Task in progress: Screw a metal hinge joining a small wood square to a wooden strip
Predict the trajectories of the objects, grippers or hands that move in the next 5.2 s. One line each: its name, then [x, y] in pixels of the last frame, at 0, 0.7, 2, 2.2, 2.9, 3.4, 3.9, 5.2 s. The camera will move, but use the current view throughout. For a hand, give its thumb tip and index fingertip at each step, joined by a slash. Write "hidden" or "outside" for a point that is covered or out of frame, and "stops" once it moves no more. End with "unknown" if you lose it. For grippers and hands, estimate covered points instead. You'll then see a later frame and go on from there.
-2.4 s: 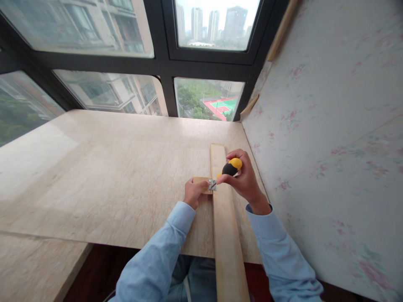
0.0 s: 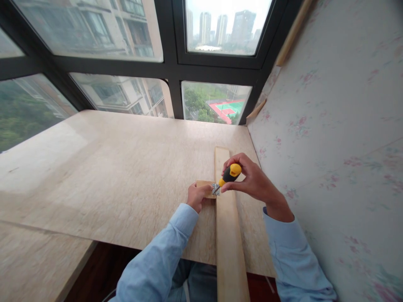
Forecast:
right hand: [219, 189]/[226, 168] [221, 182]/[228, 166] [228, 187]/[220, 168] [223, 189]/[227, 171] [214, 186]/[224, 169] [221, 185]/[219, 172] [217, 187]/[226, 168] [222, 188]/[223, 171]

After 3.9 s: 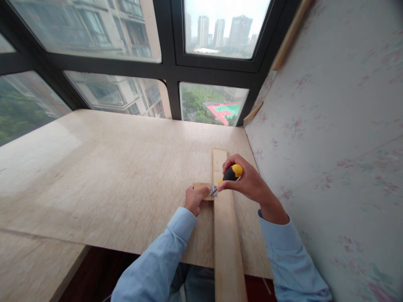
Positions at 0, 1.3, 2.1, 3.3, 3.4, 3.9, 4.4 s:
yellow and black screwdriver: [227, 176] [223, 179] [226, 173] [223, 175] [223, 176] [222, 182] [221, 186]
right hand: [215, 188]/[224, 169] [220, 190]/[221, 172] [216, 169]/[226, 161] [214, 185]/[219, 169] [220, 187]/[217, 167] [216, 193]/[219, 174] [224, 197]/[218, 179]

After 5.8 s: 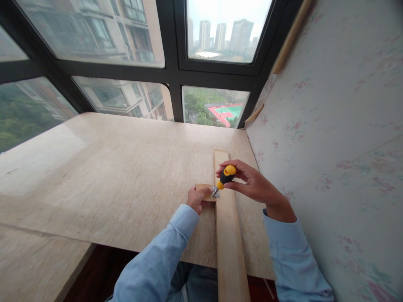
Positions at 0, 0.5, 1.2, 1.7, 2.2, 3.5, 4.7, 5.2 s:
right hand: [223, 186]/[221, 168] [226, 191]/[218, 171] [224, 192]/[219, 176] [226, 190]/[217, 167] [224, 183]/[219, 162] [219, 178]/[226, 166] [218, 181]/[222, 160] [215, 189]/[222, 173]

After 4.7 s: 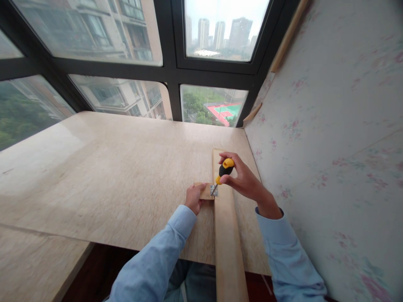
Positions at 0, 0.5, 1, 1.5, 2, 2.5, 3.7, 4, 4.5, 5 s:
yellow and black screwdriver: [223, 172] [222, 178] [224, 179] [224, 181] [219, 174] [224, 166] [221, 168] [222, 167] [222, 168] [225, 166]
right hand: [216, 179]/[220, 158] [213, 187]/[220, 171] [222, 189]/[220, 172] [224, 188]/[217, 174] [216, 180]/[214, 167] [224, 169]/[223, 154] [221, 171]/[219, 159] [223, 171]/[221, 158] [222, 171]/[221, 159] [227, 168]/[226, 155]

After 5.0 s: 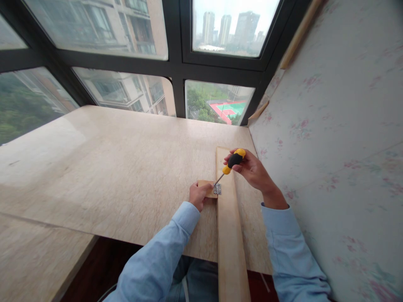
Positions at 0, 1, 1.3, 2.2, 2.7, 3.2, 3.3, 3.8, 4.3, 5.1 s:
right hand: [232, 166]/[232, 154] [234, 169]/[231, 155] [233, 170]/[229, 156] [233, 166]/[230, 153] [236, 166]/[233, 152] [232, 167]/[230, 153] [232, 167]/[230, 153] [227, 170]/[230, 154] [227, 167]/[225, 149] [219, 169]/[231, 151]

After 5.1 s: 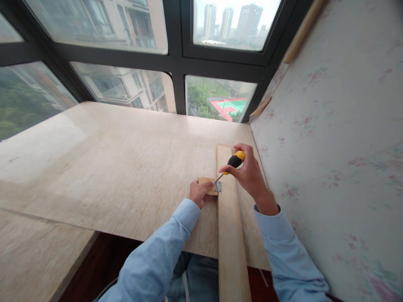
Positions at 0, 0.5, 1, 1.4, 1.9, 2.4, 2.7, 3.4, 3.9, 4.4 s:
yellow and black screwdriver: [230, 165] [228, 165] [221, 165] [226, 165] [226, 167] [226, 166] [232, 165] [237, 165] [238, 164] [246, 173]
right hand: [220, 166]/[232, 148] [227, 167]/[230, 152] [228, 165]/[225, 147] [218, 171]/[230, 157] [226, 173]/[224, 153] [226, 169]/[223, 151] [222, 164]/[237, 156] [228, 164]/[240, 156] [231, 161]/[242, 154] [250, 159]/[257, 157]

